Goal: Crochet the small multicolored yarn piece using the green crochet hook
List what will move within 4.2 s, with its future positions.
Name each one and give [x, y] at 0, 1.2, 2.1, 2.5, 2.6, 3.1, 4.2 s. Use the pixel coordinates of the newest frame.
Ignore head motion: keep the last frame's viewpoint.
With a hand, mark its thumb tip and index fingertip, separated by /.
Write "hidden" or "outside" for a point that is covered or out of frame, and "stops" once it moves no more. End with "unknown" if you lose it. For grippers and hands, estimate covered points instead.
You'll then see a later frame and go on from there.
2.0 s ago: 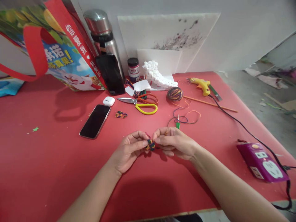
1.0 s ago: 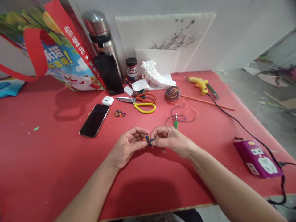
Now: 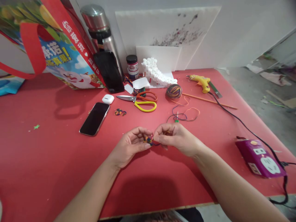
small multicolored crochet piece: [149, 141] [150, 141] [148, 142] [147, 142] [146, 141] [146, 142] [142, 138]
left hand: [153, 145]/[149, 134] [157, 141]/[153, 140] [155, 143]/[152, 142] [154, 144]/[152, 145] [154, 143]/[151, 143] [154, 143]/[149, 145] [147, 136]/[150, 136]
right hand: [152, 140]/[156, 141] [152, 134]/[156, 137] [153, 138]/[156, 140] [154, 137]/[157, 139] [154, 133]/[157, 134] [176, 111]/[173, 105] [143, 145]/[142, 134]

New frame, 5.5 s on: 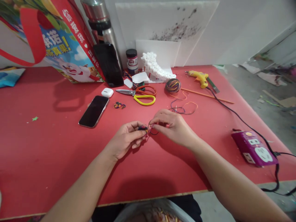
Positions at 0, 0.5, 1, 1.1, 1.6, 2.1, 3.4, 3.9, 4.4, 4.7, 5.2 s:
small multicolored crochet piece: [143, 129] [144, 129] [141, 134] [141, 134] [145, 125] [135, 119] [144, 124] [145, 129] [143, 126] [143, 128] [144, 134]
green crochet hook: [176, 110] [176, 110] [176, 110] [176, 110] [176, 110] [172, 120] [151, 115] [153, 118] [152, 119] [152, 123] [154, 120]
left hand: [151, 133]/[146, 131] [151, 133]/[146, 129] [146, 132]/[147, 126] [145, 132]/[147, 126] [149, 127]/[144, 129] [136, 119]/[134, 121] [146, 128]/[143, 125] [148, 128]/[143, 127] [144, 125]/[141, 125] [144, 126]/[142, 124] [148, 139]/[149, 134]
right hand: [152, 124]/[149, 127] [174, 111]/[162, 103] [146, 134]/[143, 133] [145, 135]/[143, 133] [149, 124]/[149, 123] [175, 123]/[172, 126] [148, 120]/[145, 118] [148, 123]/[148, 126] [144, 129]/[146, 124] [144, 133]/[148, 130] [147, 127]/[150, 128]

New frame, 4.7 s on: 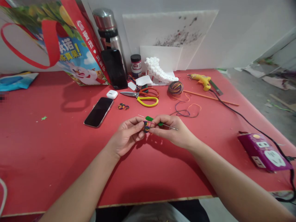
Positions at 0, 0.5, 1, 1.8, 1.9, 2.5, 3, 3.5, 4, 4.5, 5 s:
small multicolored crochet piece: [147, 126] [147, 133] [147, 129] [146, 134] [146, 134] [147, 132] [147, 130] [149, 133] [153, 132] [153, 131] [151, 129]
green crochet hook: [155, 121] [158, 118] [159, 118] [159, 118] [159, 118] [159, 118] [159, 118] [162, 117] [165, 115] [162, 117] [162, 116]
left hand: [148, 124]/[146, 123] [151, 137]/[152, 133] [148, 121]/[155, 134] [151, 127]/[152, 133] [151, 127]/[153, 133] [147, 126]/[153, 128] [147, 125]/[154, 129] [150, 131]/[156, 128] [158, 134]/[151, 132] [157, 134]/[149, 131] [155, 132]/[148, 130]
right hand: [147, 131]/[151, 129] [150, 125]/[153, 127] [149, 123]/[154, 127] [149, 129]/[155, 130] [150, 130]/[156, 130] [152, 132]/[156, 132] [153, 132]/[156, 131] [154, 129]/[158, 129] [155, 125]/[159, 124] stops

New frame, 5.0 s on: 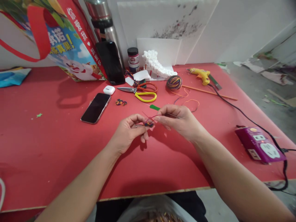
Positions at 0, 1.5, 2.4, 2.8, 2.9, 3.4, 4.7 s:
small multicolored crochet piece: [148, 124] [144, 129] [145, 134] [147, 135] [147, 135] [142, 130] [147, 134]
green crochet hook: [159, 110] [161, 111] [156, 111] [160, 107] [161, 106] [194, 82] [157, 115]
left hand: [153, 128]/[146, 125] [149, 126]/[152, 124] [152, 129]/[149, 132] [152, 131]/[150, 135] [152, 131]/[150, 134] [149, 123]/[145, 128] [160, 133]/[153, 138]
right hand: [152, 118]/[157, 121] [155, 111]/[158, 120] [161, 110]/[162, 121] [162, 110]/[164, 122] [162, 110]/[164, 121] [181, 90]/[180, 90] [158, 114]/[147, 108]

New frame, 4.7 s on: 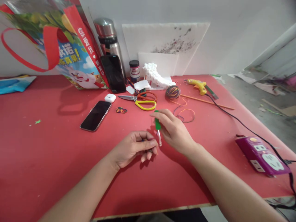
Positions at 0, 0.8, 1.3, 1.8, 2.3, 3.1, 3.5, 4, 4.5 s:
small multicolored crochet piece: [147, 143] [144, 136] [147, 138] [143, 129] [147, 132] [147, 131] [143, 128] [143, 128] [147, 130]
green crochet hook: [158, 124] [181, 111] [159, 127] [163, 127] [160, 129] [162, 126] [161, 129] [159, 130] [165, 124]
left hand: [161, 143]/[154, 147] [145, 127]/[152, 128] [153, 136]/[151, 130] [150, 130]/[146, 131] [153, 135]/[148, 134] [150, 132]/[145, 133] [147, 129]/[142, 129] [145, 128]/[142, 128] [151, 132]/[147, 129]
right hand: [158, 123]/[148, 117] [176, 104]/[164, 108] [151, 134]/[145, 132] [154, 129]/[152, 132] [151, 135]/[152, 138] [152, 130]/[152, 131] [148, 134]/[150, 132] [150, 131]/[150, 136] [152, 125]/[157, 131]

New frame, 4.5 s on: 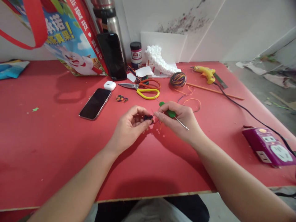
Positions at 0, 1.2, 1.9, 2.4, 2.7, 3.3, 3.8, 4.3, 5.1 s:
small multicolored crochet piece: [148, 118] [148, 121] [153, 125] [153, 124] [153, 123] [152, 123] [149, 122] [150, 124] [150, 116]
left hand: [153, 120]/[149, 117] [153, 123]/[151, 124] [157, 119]/[154, 124] [156, 120]/[156, 119] [156, 119]/[155, 120] [157, 121]/[155, 119] [156, 123]/[154, 121] [155, 126]/[155, 127] [153, 117]/[148, 116]

